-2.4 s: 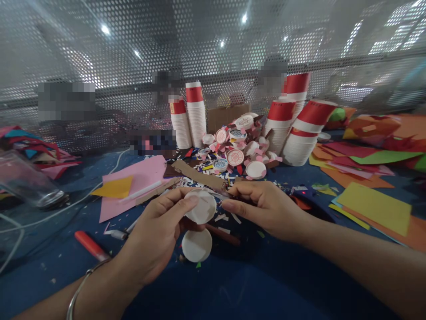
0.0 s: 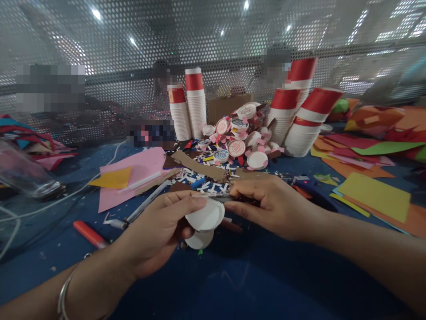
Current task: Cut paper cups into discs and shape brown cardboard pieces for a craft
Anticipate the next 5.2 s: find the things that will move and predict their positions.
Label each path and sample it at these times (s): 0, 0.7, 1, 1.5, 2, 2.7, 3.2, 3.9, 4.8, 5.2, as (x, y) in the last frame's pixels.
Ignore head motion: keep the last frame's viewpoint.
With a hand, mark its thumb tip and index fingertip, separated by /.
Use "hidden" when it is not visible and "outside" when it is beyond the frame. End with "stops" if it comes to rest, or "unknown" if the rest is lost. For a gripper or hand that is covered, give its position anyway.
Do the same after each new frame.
white paper cup base with trimmed edge: (205, 214) (212, 219) (206, 213) (213, 221) (214, 229) (207, 208) (211, 215) (213, 229) (198, 181) (206, 182)
small metal scissors: (225, 196) (229, 197) (232, 186) (232, 188) (236, 192) (231, 181) (230, 189) (226, 201) (228, 185) (226, 186)
left hand: (215, 199)/(212, 217) (221, 199)/(226, 216) (212, 198)/(214, 211) (222, 201)/(231, 217) (225, 205)/(218, 208) (214, 191)/(210, 198) (218, 191)/(204, 203) (222, 202)/(212, 204) (206, 189)/(198, 178) (215, 198)/(206, 194)
right hand: (222, 204)/(249, 212) (225, 203)/(248, 214) (226, 194)/(244, 205) (220, 203)/(232, 205) (219, 212)/(233, 211) (223, 194)/(227, 198) (222, 197)/(230, 211) (227, 209)/(239, 225) (225, 198)/(238, 210) (223, 193)/(236, 213)

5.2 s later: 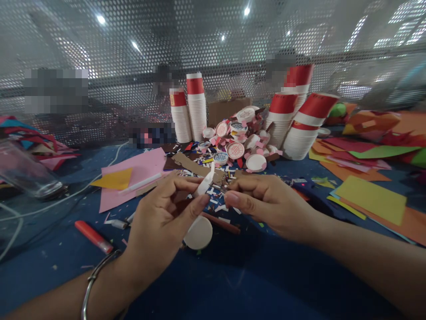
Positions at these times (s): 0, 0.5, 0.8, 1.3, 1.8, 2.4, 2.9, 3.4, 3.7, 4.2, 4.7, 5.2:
white paper cup base with trimmed edge: (205, 183) (206, 183) (205, 183) (206, 184) (203, 183) (217, 193) (218, 196) (218, 198) (218, 198) (219, 202) (217, 199) (216, 208)
white paper cup base: (198, 233) (198, 233) (198, 233) (198, 233) (198, 233) (198, 233) (198, 233) (198, 233) (198, 233) (196, 225) (191, 204) (204, 212)
small metal scissors: (224, 188) (223, 188) (222, 188) (223, 189) (226, 190) hidden hidden hidden (235, 186) (232, 187) (230, 183) (231, 190)
left hand: (213, 198)/(205, 194) (212, 201)/(202, 205) (209, 201)/(201, 204) (209, 203)/(201, 207) (202, 185)/(192, 189) (209, 185)/(207, 192) (213, 193)/(212, 188) (210, 196)/(211, 198) (194, 213)/(189, 218) (190, 214)/(183, 220) (196, 189)/(189, 186) (210, 188)/(209, 195)
right hand: (221, 194)/(234, 213) (221, 194)/(228, 214) (221, 195)/(228, 215) (222, 197)/(234, 218) (227, 179)/(232, 196) (222, 190)/(229, 194) (220, 193)/(228, 195) (222, 194)/(227, 196) (223, 195)/(227, 195) (221, 200)/(229, 201) (220, 198)/(227, 198) (218, 205)/(224, 202)

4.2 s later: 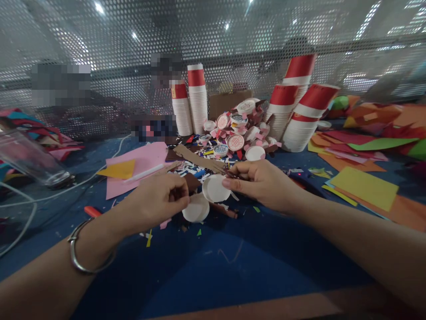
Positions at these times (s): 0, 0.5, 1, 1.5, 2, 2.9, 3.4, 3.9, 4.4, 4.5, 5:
white paper cup base with trimmed edge: (217, 188) (215, 185) (214, 192) (219, 187) (221, 187) (221, 181) (220, 180) (217, 183) (216, 188) (216, 189) (219, 190)
white paper cup base: (196, 208) (191, 188) (203, 193) (211, 185) (214, 185) (214, 181) (214, 177) (212, 179) (212, 184) stops
left hand: (190, 200)/(183, 205) (196, 176)/(189, 173) (209, 174)/(208, 181) (209, 191)/(219, 173) (213, 188)/(224, 173) (217, 184)/(223, 166) (216, 182)/(228, 170) (224, 193)/(230, 175) (219, 188)/(228, 181) (217, 188)/(229, 182) (218, 185)/(222, 175)
right hand: (219, 186)/(226, 188) (218, 183)/(225, 184) (216, 190)/(222, 189) (223, 181)/(227, 181) (220, 187)/(224, 183) (225, 177)/(226, 179) (228, 178)/(232, 187) (224, 183)/(232, 191) (219, 184)/(239, 193) (218, 185)/(237, 195) (223, 184)/(239, 194)

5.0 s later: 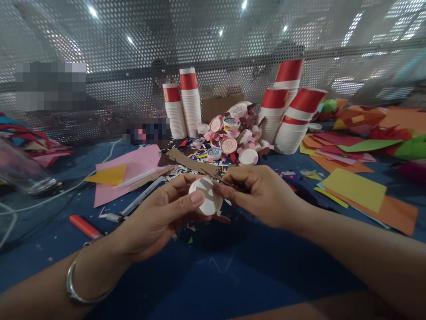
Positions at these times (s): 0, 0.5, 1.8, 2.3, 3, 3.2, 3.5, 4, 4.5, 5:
white paper cup base with trimmed edge: (209, 196) (214, 180) (207, 193) (207, 199) (205, 194) (206, 195) (207, 195) (207, 197) (202, 192) (200, 192)
white paper cup base: (200, 196) (175, 172) (197, 191) (197, 198) (197, 195) (199, 195) (200, 196) (201, 198) (196, 190) (194, 191)
small metal scissors: (226, 182) (237, 175) (223, 184) (224, 186) (223, 180) (221, 179) (218, 177) (220, 176) (219, 177) (214, 185)
left hand: (207, 192)/(213, 181) (174, 169)/(182, 164) (218, 200)/(212, 178) (213, 204)/(219, 183) (217, 209)/(212, 180) (220, 210)/(211, 181) (219, 209)/(213, 182) (212, 209)/(213, 191) (209, 184)/(217, 188) (199, 182)/(210, 184)
right hand: (214, 190)/(230, 200) (224, 180)/(239, 188) (217, 193)/(230, 199) (214, 198)/(225, 201) (207, 196)/(216, 198) (203, 199)/(224, 204) (203, 195)/(225, 202) (203, 200)/(226, 203) (202, 196)/(219, 200) (196, 205)/(209, 206)

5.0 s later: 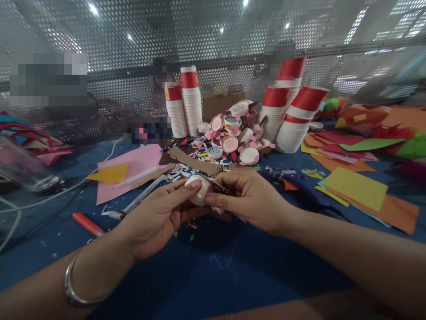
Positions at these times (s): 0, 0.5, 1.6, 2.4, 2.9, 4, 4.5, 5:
white paper cup base with trimmed edge: (202, 190) (204, 192) (194, 182) (194, 185) (192, 183) (188, 183) (201, 224) (200, 230)
white paper cup base: (195, 189) (197, 191) (188, 182) (188, 186) (186, 184) (186, 184) (201, 224) (200, 230)
small metal scissors: (216, 183) (221, 178) (208, 195) (208, 197) (208, 199) (218, 184) (219, 198) (218, 199)
left hand: (201, 181)/(211, 182) (211, 202)/(213, 175) (198, 196)/(203, 163) (200, 197)/(201, 168) (196, 195)/(201, 168) (196, 190)/(200, 176) (212, 219)/(209, 228) (222, 227)/(219, 232)
right hand: (198, 203)/(210, 204) (200, 196)/(215, 198) (202, 201)/(225, 217) (204, 203)/(227, 220) (206, 204)/(223, 219) (210, 196)/(229, 208) (203, 218)/(220, 214) (207, 224)/(222, 222)

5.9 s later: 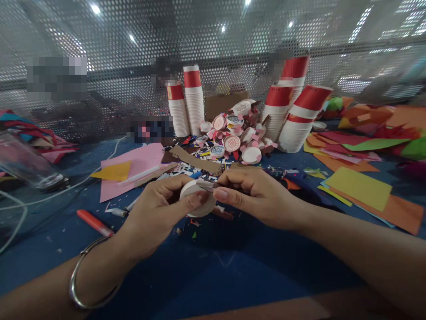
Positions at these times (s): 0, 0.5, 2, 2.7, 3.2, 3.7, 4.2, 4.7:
white paper cup base with trimmed edge: (198, 198) (201, 199) (198, 201) (205, 200) (203, 204) (203, 227) (196, 191) (195, 182)
white paper cup base: (197, 199) (198, 200) (198, 201) (204, 201) (201, 205) (200, 227) (193, 191) (190, 182)
small metal scissors: (212, 187) (213, 190) (217, 181) (225, 182) (226, 191) (225, 203) (215, 171) (211, 191)
left hand: (211, 194)/(212, 198) (214, 203)/(213, 205) (213, 192)/(209, 194) (219, 202)/(205, 195) (214, 212)/(205, 207) (206, 222)/(205, 220) (203, 209)/(207, 175) (195, 199)/(201, 169)
right hand: (213, 195)/(220, 203) (210, 206)/(225, 210) (210, 188)/(228, 200) (209, 202)/(217, 195) (209, 219)/(217, 203) (212, 232)/(214, 217) (216, 178)/(216, 192) (210, 198)/(228, 214)

